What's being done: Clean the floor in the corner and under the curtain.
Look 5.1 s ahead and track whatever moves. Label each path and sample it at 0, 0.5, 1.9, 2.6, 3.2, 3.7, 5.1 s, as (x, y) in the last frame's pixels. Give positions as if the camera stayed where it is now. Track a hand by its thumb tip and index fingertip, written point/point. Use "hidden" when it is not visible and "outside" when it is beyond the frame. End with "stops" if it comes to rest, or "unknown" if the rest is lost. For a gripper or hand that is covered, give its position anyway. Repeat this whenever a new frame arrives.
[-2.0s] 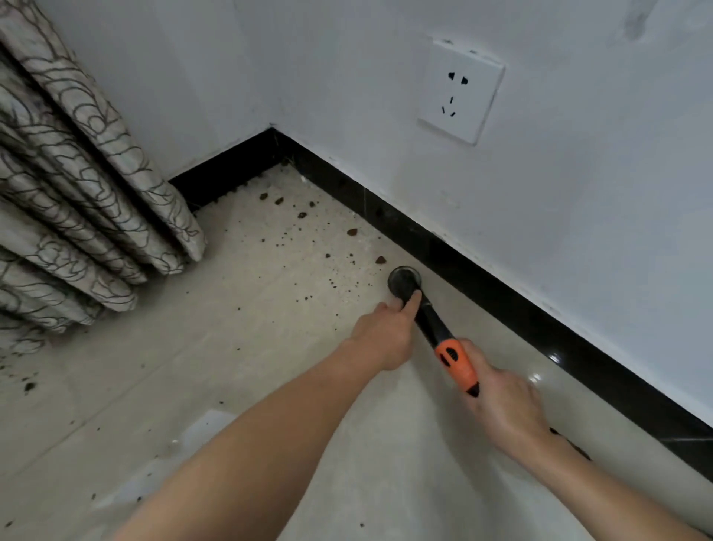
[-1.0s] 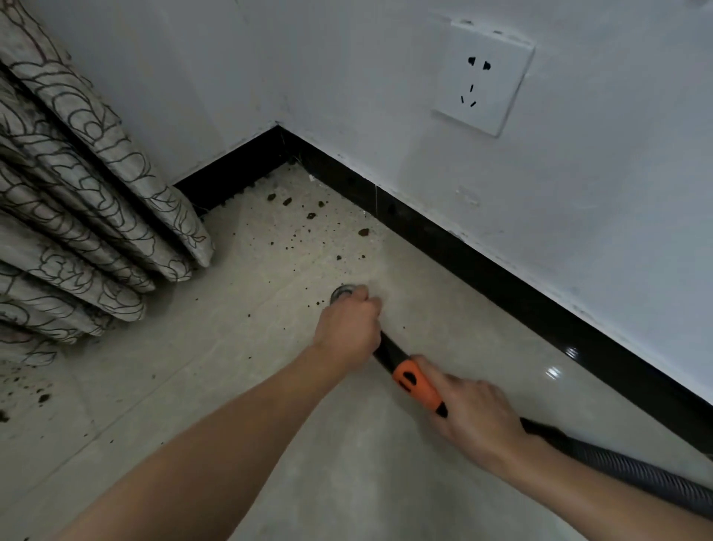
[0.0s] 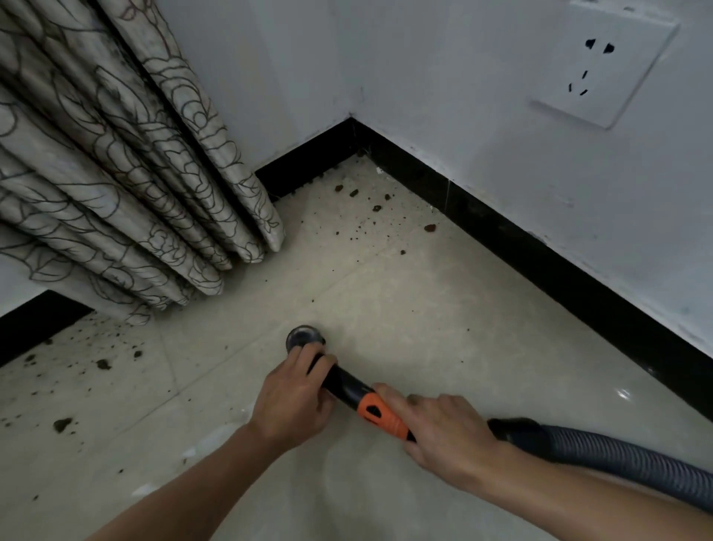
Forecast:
black and orange vacuum hose wand: (374, 409) (401, 362) (420, 332) (490, 306) (449, 250) (413, 318) (365, 291)
left hand: (325, 410)/(333, 372) (354, 339)/(367, 305) (386, 297)/(404, 272) (452, 272)/(472, 243) (415, 221)/(431, 195) (375, 281)/(394, 263) (331, 262)/(343, 242)
right hand: (397, 426)/(370, 371) (410, 382)/(401, 326) (428, 365)/(433, 321) (491, 337)/(501, 296) (455, 275)/(460, 241) (418, 335)/(421, 296) (376, 306)/(377, 269)

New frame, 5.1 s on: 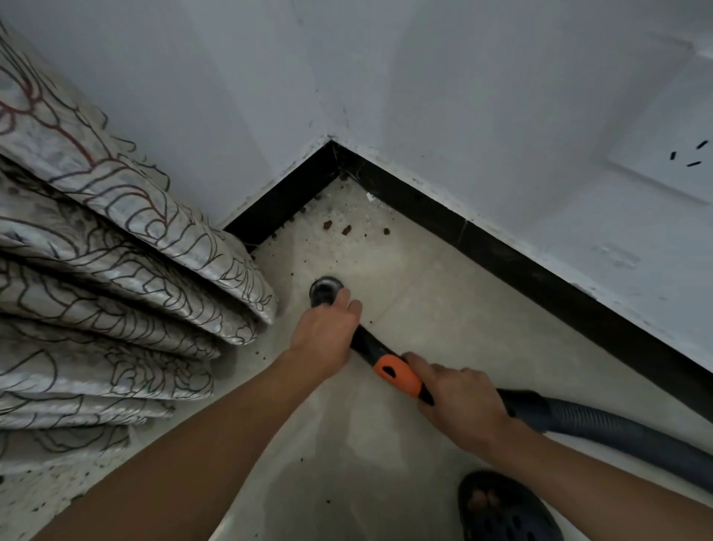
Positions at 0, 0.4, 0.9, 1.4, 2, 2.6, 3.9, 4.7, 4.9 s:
black and orange vacuum hose wand: (391, 370) (430, 296) (425, 269) (380, 234) (398, 291) (421, 304) (372, 237) (354, 257) (344, 279)
left hand: (343, 337)/(352, 308) (403, 277)/(408, 230) (391, 245)/(397, 206) (357, 217)/(357, 179) (364, 265)/(369, 229) (368, 267)/(384, 235) (340, 225)/(343, 189) (323, 251)/(322, 212) (308, 260)/(313, 235)
right hand: (409, 390)/(400, 342) (442, 322)/(446, 285) (438, 290)/(437, 254) (393, 255)/(393, 223) (409, 312)/(404, 271) (433, 329)/(427, 286) (386, 260)/(381, 230) (370, 279)/(364, 250) (364, 301)/(356, 270)

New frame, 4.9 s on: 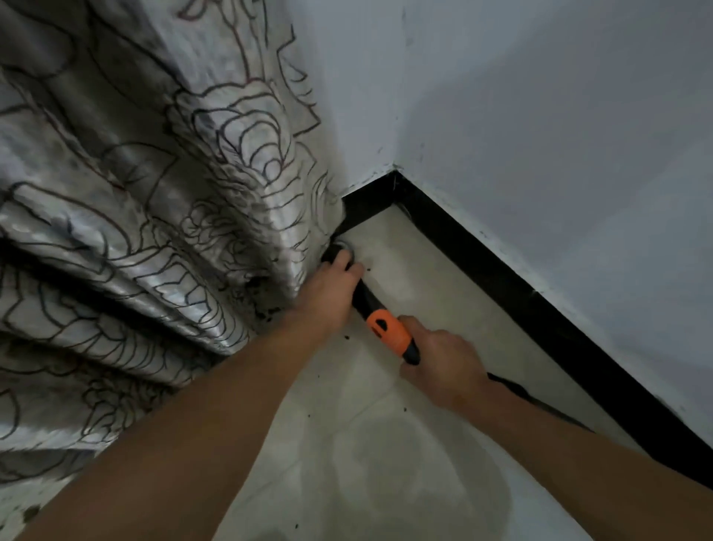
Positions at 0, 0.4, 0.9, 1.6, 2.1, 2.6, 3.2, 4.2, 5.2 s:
black and orange vacuum hose wand: (383, 325) (433, 312) (403, 388) (483, 383) (332, 373) (275, 439) (237, 422) (296, 492) (456, 433)
floral patterned curtain: (150, 206) (150, 206) (150, 206) outside outside hidden hidden outside outside
left hand: (346, 293)/(357, 268) (393, 289)/(411, 253) (355, 352)/(370, 319) (200, 346)/(190, 336) (109, 435)/(102, 400) (11, 501)/(12, 466) (6, 477)/(12, 437) (118, 457)/(112, 395) (203, 405)/(205, 365)
right hand: (402, 355)/(399, 319) (446, 347)/(447, 310) (424, 421)/(417, 371) (494, 429)/(498, 397) (351, 405)/(353, 372) (303, 461)/(295, 426) (267, 444)/(261, 409) (326, 523)/(321, 482) (477, 485)/(477, 449)

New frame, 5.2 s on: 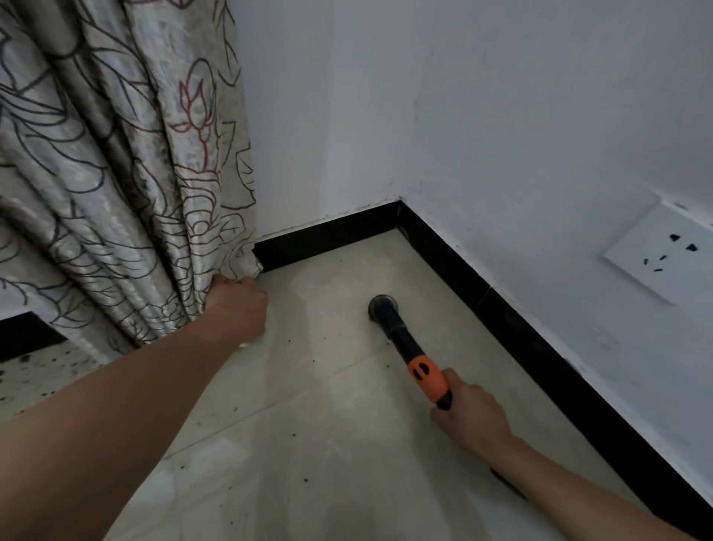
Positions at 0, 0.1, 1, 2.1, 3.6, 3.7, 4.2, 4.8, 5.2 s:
black and orange vacuum hose wand: (424, 371) (412, 351) (454, 355) (352, 428) (388, 517) outside (314, 540) (323, 530) outside
floral patterned curtain: (128, 173) (122, 173) (126, 197) (80, 178) (124, 226) (118, 230) (85, 239) (109, 271) (136, 275)
left hand: (252, 315)/(254, 294) (248, 320)/(250, 293) (252, 306)/(252, 288) (214, 300)/(212, 277) (217, 310)/(214, 283) (209, 311)/(208, 284) (172, 308)/(171, 290) (132, 335)/(151, 290) (162, 350)/(172, 299)
right hand: (436, 409)/(438, 384) (423, 387)/(427, 364) (464, 397)/(467, 381) (377, 463)/(374, 437) outside/(419, 529) outside outside/(336, 529) outside/(348, 534) outside

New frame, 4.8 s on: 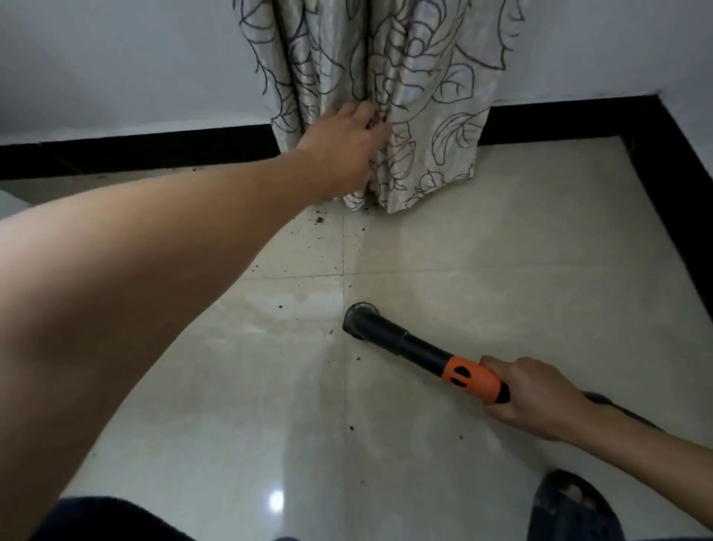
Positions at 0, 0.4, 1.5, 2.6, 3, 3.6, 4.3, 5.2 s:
black and orange vacuum hose wand: (462, 375) (397, 416) outside (450, 316) (455, 310) (527, 169) (556, 189) (698, 278)
floral patterned curtain: (379, 84) (400, 93) (461, 119) outside outside outside outside outside
left hand: (363, 159)/(383, 121) (382, 180)/(399, 136) (397, 269)/(412, 236) (353, 111)/(286, 70) outside outside outside (615, 70)/(683, 0)
right hand: (483, 403)/(486, 387) (425, 443)/(420, 421) outside (468, 349)/(470, 335) (476, 335)/(477, 321) (528, 198)/(539, 187) (553, 220)/(559, 211) (680, 309)/(691, 305)

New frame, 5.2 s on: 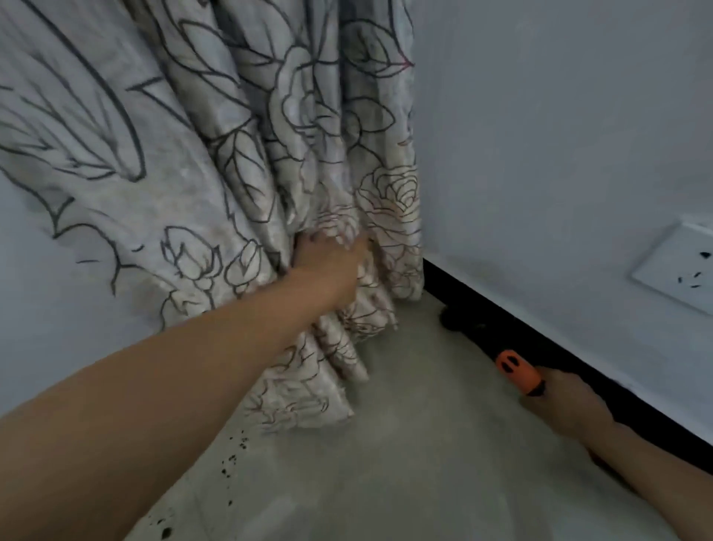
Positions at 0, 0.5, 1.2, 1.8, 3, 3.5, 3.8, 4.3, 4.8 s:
black and orange vacuum hose wand: (514, 367) (360, 365) (440, 285) (522, 370) (388, 357) (343, 398) (390, 406) outside (234, 451)
floral patterned curtain: (256, 178) (136, 197) (37, 297) (193, 256) (155, 239) (224, 233) (263, 229) (325, 224) (334, 218)
left hand: (356, 281)/(365, 228) (330, 264)/(340, 249) (235, 324)/(223, 325) (316, 323)/(311, 327) (290, 336)/(292, 312) unknown
right hand: (524, 401)/(527, 390) (372, 393)/(377, 374) (445, 313)/(451, 304) (527, 401)/(542, 387) (406, 385)/(406, 368) (361, 429)/(365, 410) (409, 439)/(409, 422) outside/(343, 525) (264, 466)/(262, 444)

